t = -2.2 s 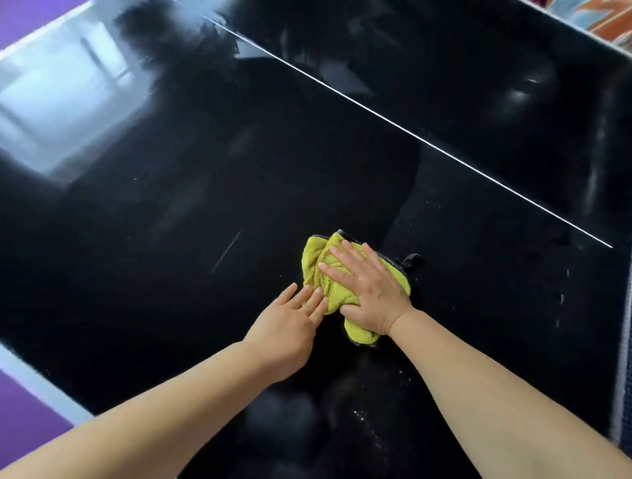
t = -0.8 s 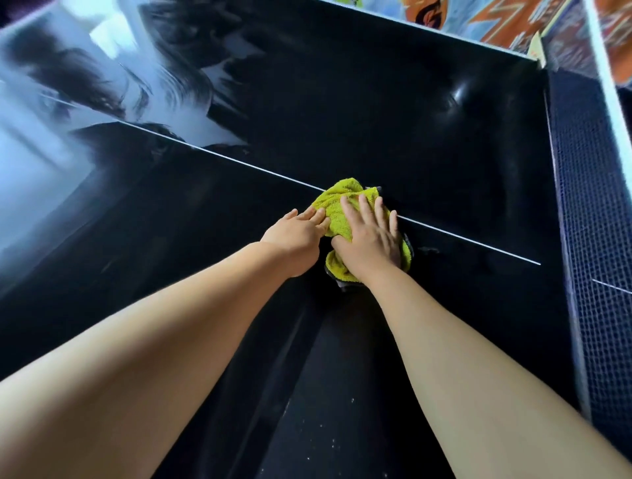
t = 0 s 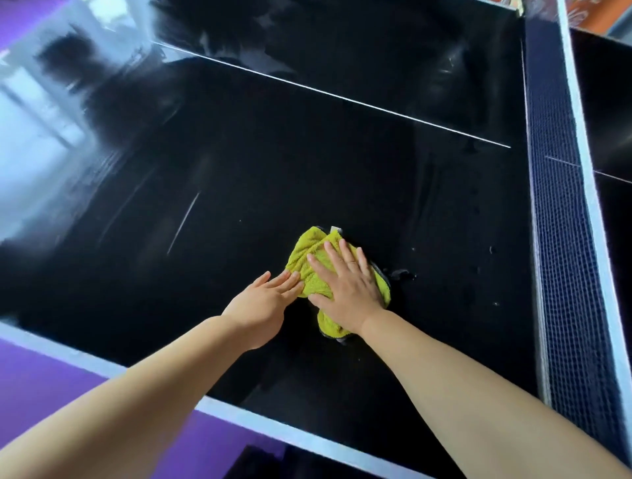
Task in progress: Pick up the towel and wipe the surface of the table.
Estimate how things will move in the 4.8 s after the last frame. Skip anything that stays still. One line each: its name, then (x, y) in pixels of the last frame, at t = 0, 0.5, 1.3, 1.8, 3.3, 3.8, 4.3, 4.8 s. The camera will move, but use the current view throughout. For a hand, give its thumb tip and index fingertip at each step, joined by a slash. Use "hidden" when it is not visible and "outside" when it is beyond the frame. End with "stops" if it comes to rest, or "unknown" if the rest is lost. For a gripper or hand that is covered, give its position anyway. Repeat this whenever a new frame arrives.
yellow-green microfiber towel: (338, 279) (287, 420) (402, 288) (421, 164) (467, 209) (445, 343) (454, 451) (480, 312)
left hand: (279, 299)/(304, 269) (216, 460)/(248, 411) (349, 306)/(376, 281) (384, 181)/(400, 160) (424, 212)/(442, 193) (390, 351)/(413, 325) (398, 455)/(422, 422) (450, 322)/(456, 293)
right hand: (309, 292)/(309, 251) (255, 444)/(251, 382) (382, 303)/(368, 263) (406, 176)/(392, 151) (445, 215)/(448, 183) (417, 353)/(419, 306) (425, 462)/(425, 402) (459, 312)/(457, 272)

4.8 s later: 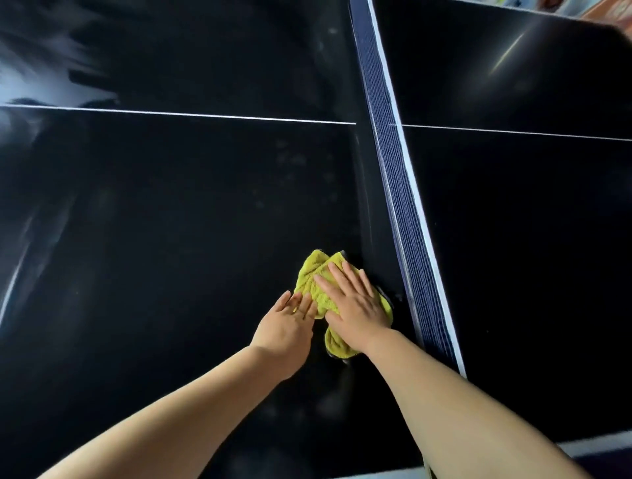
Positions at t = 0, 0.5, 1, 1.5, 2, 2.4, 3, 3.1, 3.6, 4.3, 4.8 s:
yellow-green microfiber towel: (343, 300) (339, 161) (347, 134) (370, 210) (388, 376) (358, 478) outside outside outside outside outside
left hand: (314, 322)/(318, 289) (312, 175)/(318, 150) (320, 140)/(327, 125) (333, 213)/(351, 196) (337, 372)/(367, 349) (301, 468)/(339, 438) outside outside outside/(186, 466) (147, 449)/(128, 460) (130, 421)/(139, 441)
right hand: (329, 305)/(316, 268) (328, 165)/(322, 139) (337, 136)/(334, 112) (354, 212)/(362, 180) (362, 374)/(384, 333) (327, 466)/(362, 418) outside/(258, 457) outside/(270, 446) outside (240, 444)/(244, 440) (171, 466)/(175, 473)

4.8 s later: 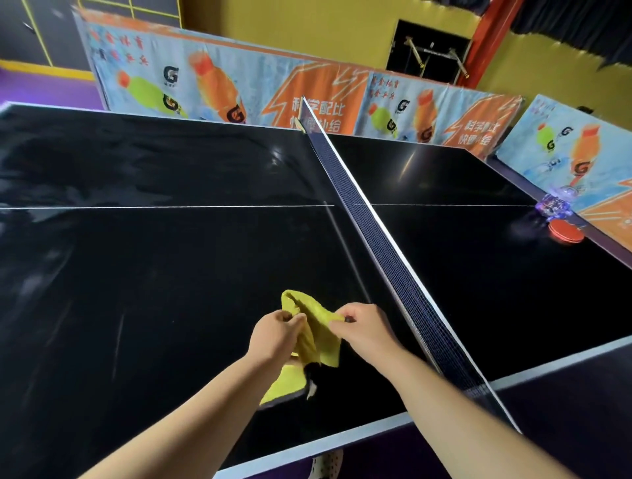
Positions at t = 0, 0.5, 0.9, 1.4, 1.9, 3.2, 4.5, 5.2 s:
yellow-green microfiber towel: (304, 346) (298, 342) (331, 342) (410, 396) (404, 374) (355, 383) (353, 359) (342, 336)
left hand: (301, 316)/(304, 329) (288, 328)/(297, 324) (298, 323)/(293, 300) (380, 381)/(379, 365) (376, 347)/(375, 338) (299, 369)/(309, 353) (286, 369)/(298, 339) (242, 379)/(249, 344)
right hand: (328, 326)/(330, 330) (307, 338)/(310, 336) (347, 330)/(336, 319) (441, 369)/(419, 356) (442, 355)/(431, 337) (329, 379)/(340, 361) (337, 358)/(346, 329) (321, 339)/(330, 306)

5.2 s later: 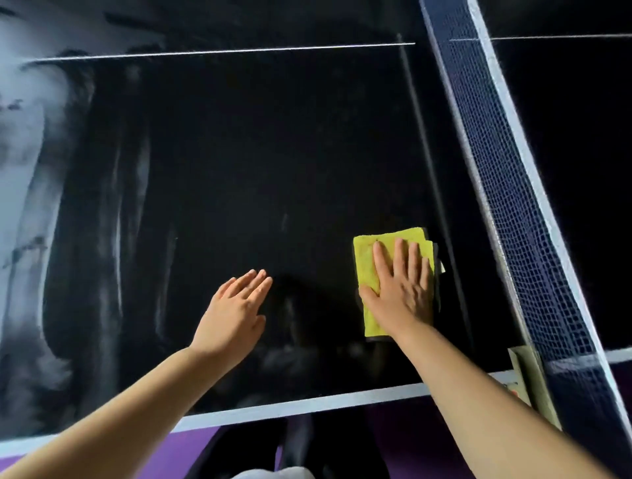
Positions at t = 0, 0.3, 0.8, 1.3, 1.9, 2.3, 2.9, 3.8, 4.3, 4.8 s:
yellow-green microfiber towel: (394, 282) (282, 303) (209, 322) (388, 229) (368, 202) (225, 242) (297, 207) (344, 150) (226, 172) (368, 123)
left hand: (256, 326)/(266, 282) (187, 374)/(190, 321) (150, 365)/(137, 315) (302, 272)/(306, 229) (260, 276)/(255, 233) (187, 317)/(174, 275) (251, 247)/(246, 206) (262, 208)/(222, 167) (205, 234)/(166, 198) (289, 184)/(269, 145)
right hand: (364, 281)/(382, 238) (251, 312)/(257, 264) (184, 333)/(169, 290) (366, 225)/(377, 188) (342, 197)/(364, 164) (196, 248)/(198, 206) (272, 209)/(276, 170) (320, 147)/(326, 113) (203, 180)/(191, 148) (350, 120)/(352, 89)

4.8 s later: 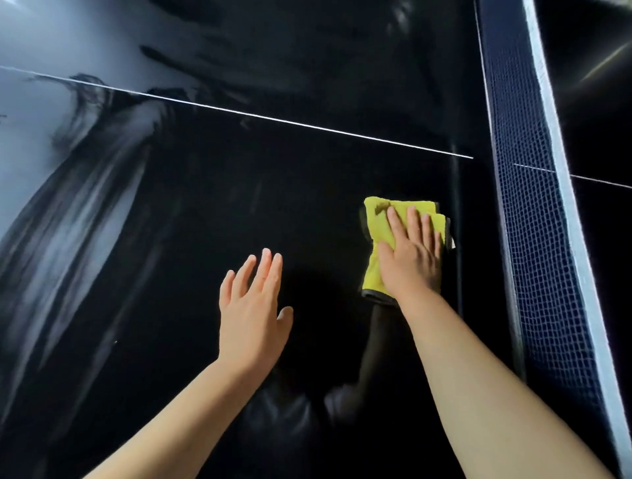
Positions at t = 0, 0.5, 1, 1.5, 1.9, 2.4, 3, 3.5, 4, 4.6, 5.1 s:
yellow-green microfiber towel: (404, 249) (445, 242) (234, 199) (411, 193) (456, 167) (285, 103) (27, 148) (53, 181) (201, 222) (85, 282) outside
left hand: (286, 309)/(275, 255) (283, 287)/(276, 239) (180, 240)/(163, 190) (289, 217)/(282, 174) (288, 194)/(285, 153) (171, 178)/(156, 140) outside outside (156, 200)/(182, 169) (55, 252)/(86, 219) outside
right hand: (383, 239)/(395, 204) (425, 227)/(442, 200) (204, 196)/(206, 157) (392, 182)/(404, 152) (440, 152)/(459, 133) (260, 91)/(270, 65) outside (20, 190)/(15, 142) (174, 217)/(194, 173) (59, 260)/(101, 226) outside

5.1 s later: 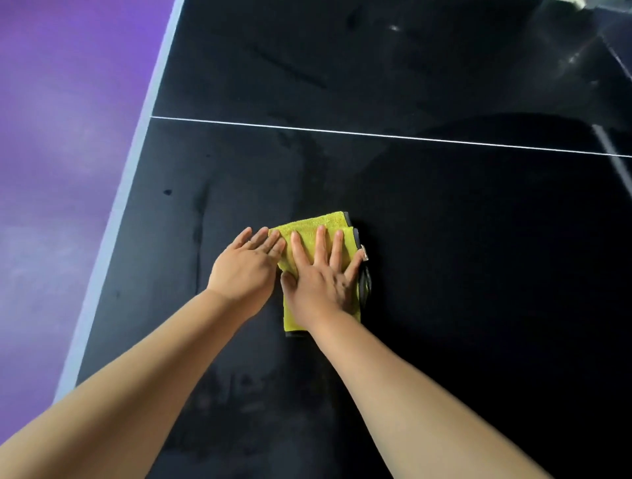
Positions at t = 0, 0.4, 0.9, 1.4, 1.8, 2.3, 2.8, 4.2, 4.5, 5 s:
yellow-green microfiber towel: (320, 271) (291, 345) (473, 339) (611, 386) (552, 461) (305, 452) outside outside outside outside
left hand: (274, 256)/(288, 226) (214, 382)/(237, 328) (433, 330)/(445, 293) (579, 367)/(585, 335) (512, 435)/(525, 395) (248, 449)/(275, 398) outside outside outside outside
right hand: (283, 269)/(295, 227) (255, 363)/(250, 308) (434, 347)/(445, 295) (576, 379)/(588, 338) (509, 446)/(525, 396) (258, 446)/(281, 387) outside outside outside outside

